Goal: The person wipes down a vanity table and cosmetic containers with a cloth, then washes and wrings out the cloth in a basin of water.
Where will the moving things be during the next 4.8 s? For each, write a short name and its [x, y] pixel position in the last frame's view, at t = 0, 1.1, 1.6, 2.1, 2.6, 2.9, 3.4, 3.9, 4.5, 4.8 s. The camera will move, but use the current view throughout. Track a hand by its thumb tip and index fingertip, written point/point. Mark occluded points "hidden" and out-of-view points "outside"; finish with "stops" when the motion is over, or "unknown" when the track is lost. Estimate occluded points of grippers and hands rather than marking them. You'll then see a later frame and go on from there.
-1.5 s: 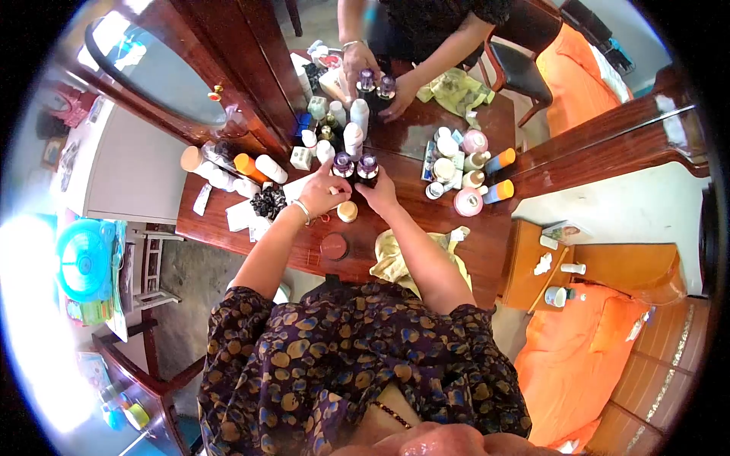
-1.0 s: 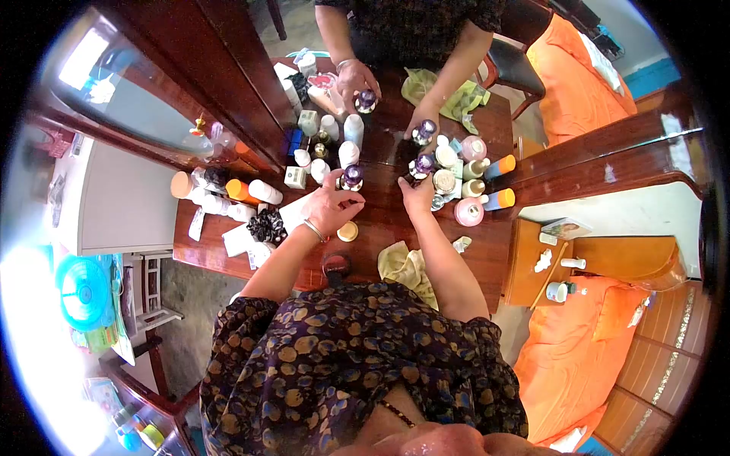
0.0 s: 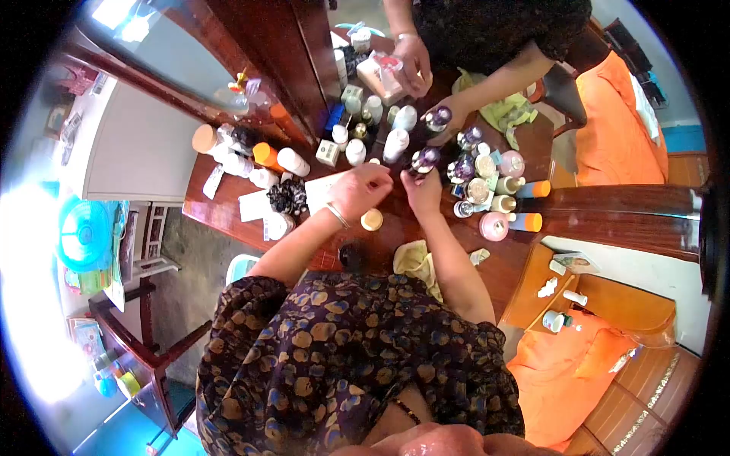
small jar with cream-yellow lid: [372, 219] [400, 191] [396, 172] stops
pale pink tissue pack: [326, 192] [326, 192] [335, 197] [372, 201] stops
black-and-white ruffled hair accessory: [287, 197] [287, 197] [287, 197] [287, 197] [287, 197] [281, 196] [355, 194] [425, 248] [399, 253] [415, 267]
white medicine box: [255, 205] [255, 205] [255, 205] [255, 205] [255, 205] [255, 205] [260, 204] [227, 206] [275, 213] [291, 209]
left hand: [387, 187]/[386, 179] [327, 213]/[327, 213] [323, 205]/[319, 207] [356, 206]/[350, 203] [226, 218]/[233, 215] [200, 249]/[207, 243] [253, 221]/[244, 195] [234, 227]/[212, 200] [261, 232]/[241, 194] [273, 229]/[258, 190]
right hand: [403, 173]/[415, 166] [390, 199]/[402, 186] [356, 210]/[359, 195] [383, 232]/[381, 222] [316, 225]/[309, 216] [297, 205]/[294, 199] [362, 221]/[368, 209] [420, 270]/[423, 263] [405, 274]/[404, 264] [421, 285]/[418, 279]

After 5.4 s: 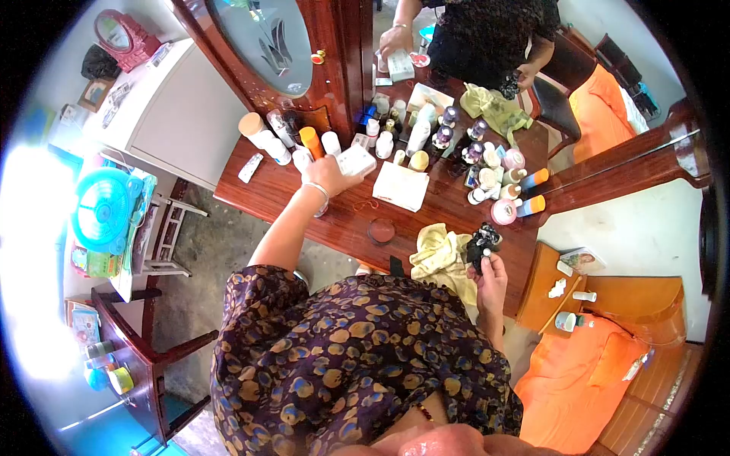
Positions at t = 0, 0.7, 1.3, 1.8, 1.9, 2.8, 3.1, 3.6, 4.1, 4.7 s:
black-and-white ruffled hair accessory: [484, 244] [482, 251] [475, 248] [474, 249] [474, 249] [494, 258] [505, 251] [502, 219] [440, 170] [444, 172]
round dark red container: [381, 231] [381, 231] [381, 231] [381, 231] [381, 231] [454, 192] [450, 182] [451, 178] hidden hidden
left hand: [360, 181]/[331, 167] [351, 172]/[353, 148] [354, 175]/[350, 165] [384, 183]/[380, 201] [383, 181]/[383, 198] [451, 208]/[441, 183] [446, 193]/[438, 166] [445, 219]/[440, 207] [399, 261]/[394, 259] [406, 260]/[401, 257]
right hand: [485, 259]/[482, 255] [483, 268]/[480, 263] [476, 263]/[473, 258] [475, 264]/[472, 260] [475, 265]/[472, 261] [489, 272]/[488, 269] [499, 271]/[500, 265] [496, 236]/[501, 230] [449, 188]/[445, 176] [443, 265]/[450, 237]

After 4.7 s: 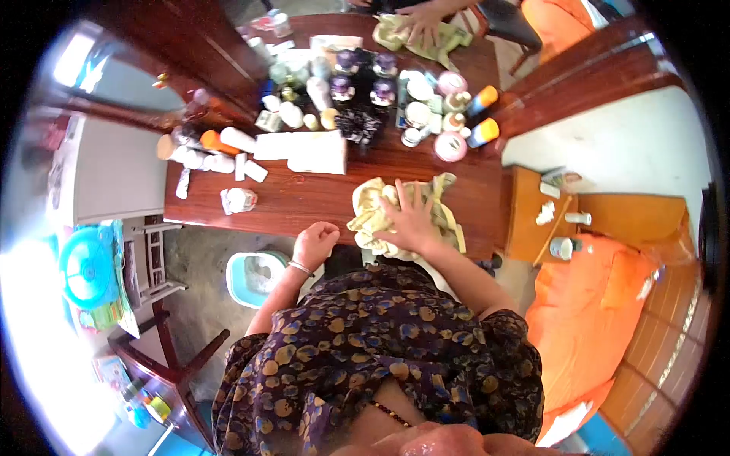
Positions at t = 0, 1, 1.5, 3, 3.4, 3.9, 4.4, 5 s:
yellow cloth: [399, 217] [455, 221] [346, 207] [272, 266] [261, 273] stops
left hand: [336, 234]/[333, 231] [350, 283]/[351, 284] [315, 345]/[317, 345] [245, 391]/[243, 386] [214, 392]/[211, 384] [176, 396]/[174, 394] [164, 392]/[164, 393] [243, 302]/[246, 300]
right hand: [379, 230]/[381, 196] [470, 228]/[480, 206] [330, 246]/[316, 229] [236, 310]/[234, 300] [233, 309]/[236, 306] [234, 291]/[236, 289] [231, 298]/[233, 295] [254, 278]/[249, 271]

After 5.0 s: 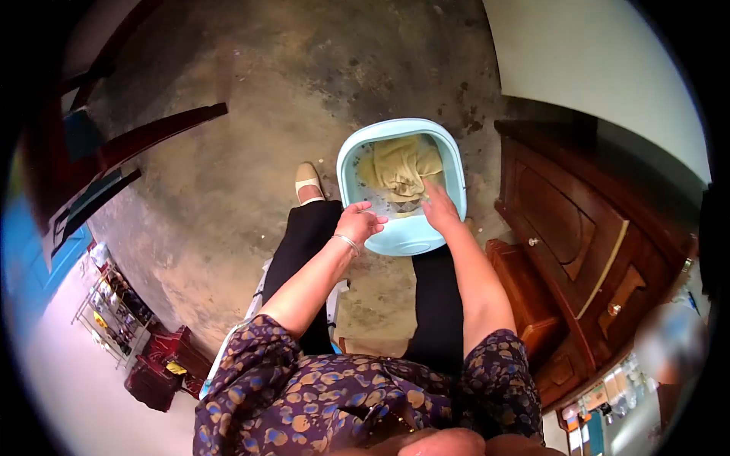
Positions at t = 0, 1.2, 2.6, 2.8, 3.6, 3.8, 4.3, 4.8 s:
yellow cloth: [401, 168] [394, 207] [388, 207] [385, 189] [401, 174] [390, 199] [394, 185] [389, 158]
left hand: [372, 212]/[370, 205] [405, 194]/[406, 193] [382, 193]/[393, 181] [396, 183]/[395, 181] [405, 181]/[396, 177] [401, 174]/[412, 184] [400, 183]/[398, 181] [403, 191]/[396, 184]
right hand: [423, 205]/[427, 181] [419, 201]/[421, 195] [387, 208]/[389, 204] [419, 172]/[414, 176] [410, 197]/[416, 187] [389, 243]/[393, 235] [421, 174]/[422, 176] [421, 175]/[428, 176]

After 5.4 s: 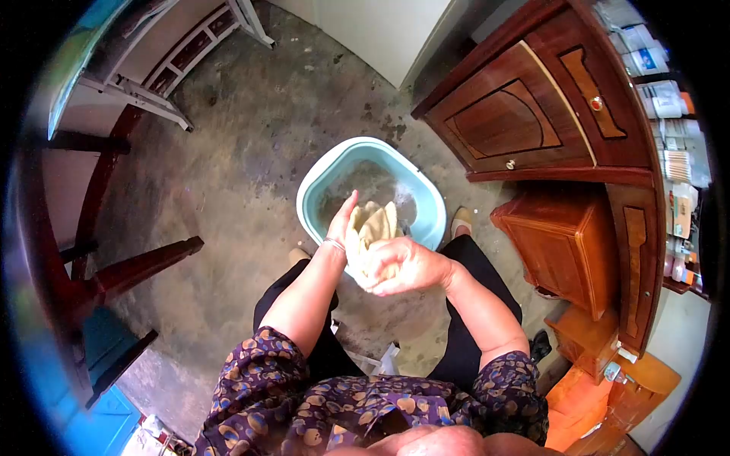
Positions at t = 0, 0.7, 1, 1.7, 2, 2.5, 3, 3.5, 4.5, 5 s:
yellow cloth: [373, 236] [381, 213] [384, 214] [385, 229] [388, 223] [383, 215] [383, 226] [377, 218] [403, 218] [399, 247]
left hand: [356, 192]/[382, 202] [366, 199]/[394, 198] [359, 200]/[394, 203] [397, 231]/[385, 213] [395, 223]/[388, 217] [369, 204]/[394, 204] [391, 223]/[397, 213] [395, 223]/[382, 215] [380, 211]/[414, 212] [410, 249]/[415, 231]
right hand: [378, 292]/[378, 281] [406, 190]/[377, 185] [420, 182]/[390, 172] [377, 189]/[389, 186] [389, 179]/[387, 181] [418, 195]/[389, 182] [368, 187]/[364, 183] [368, 174]/[375, 183] [454, 173]/[413, 150] [367, 201]/[376, 209]

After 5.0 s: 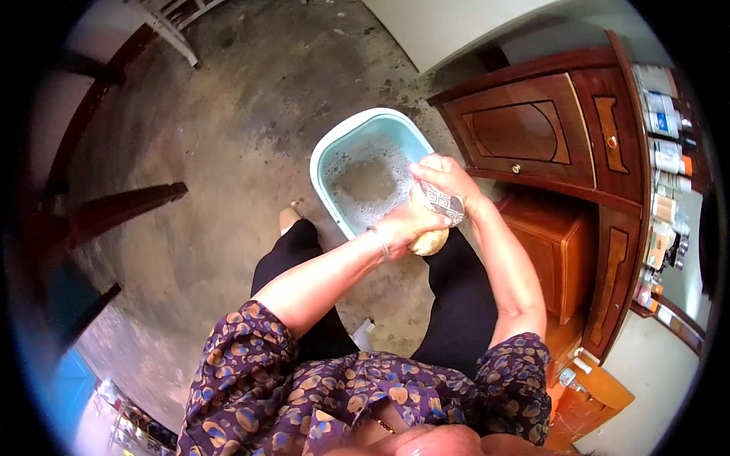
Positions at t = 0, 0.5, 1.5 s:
yellow cloth: [435, 218] [410, 197] [421, 210]
left hand: [449, 221]/[449, 206] [428, 195]/[403, 195] [438, 224]/[410, 207]
right hand: [412, 168]/[416, 178] [378, 169]/[387, 169] [408, 178]/[413, 180]

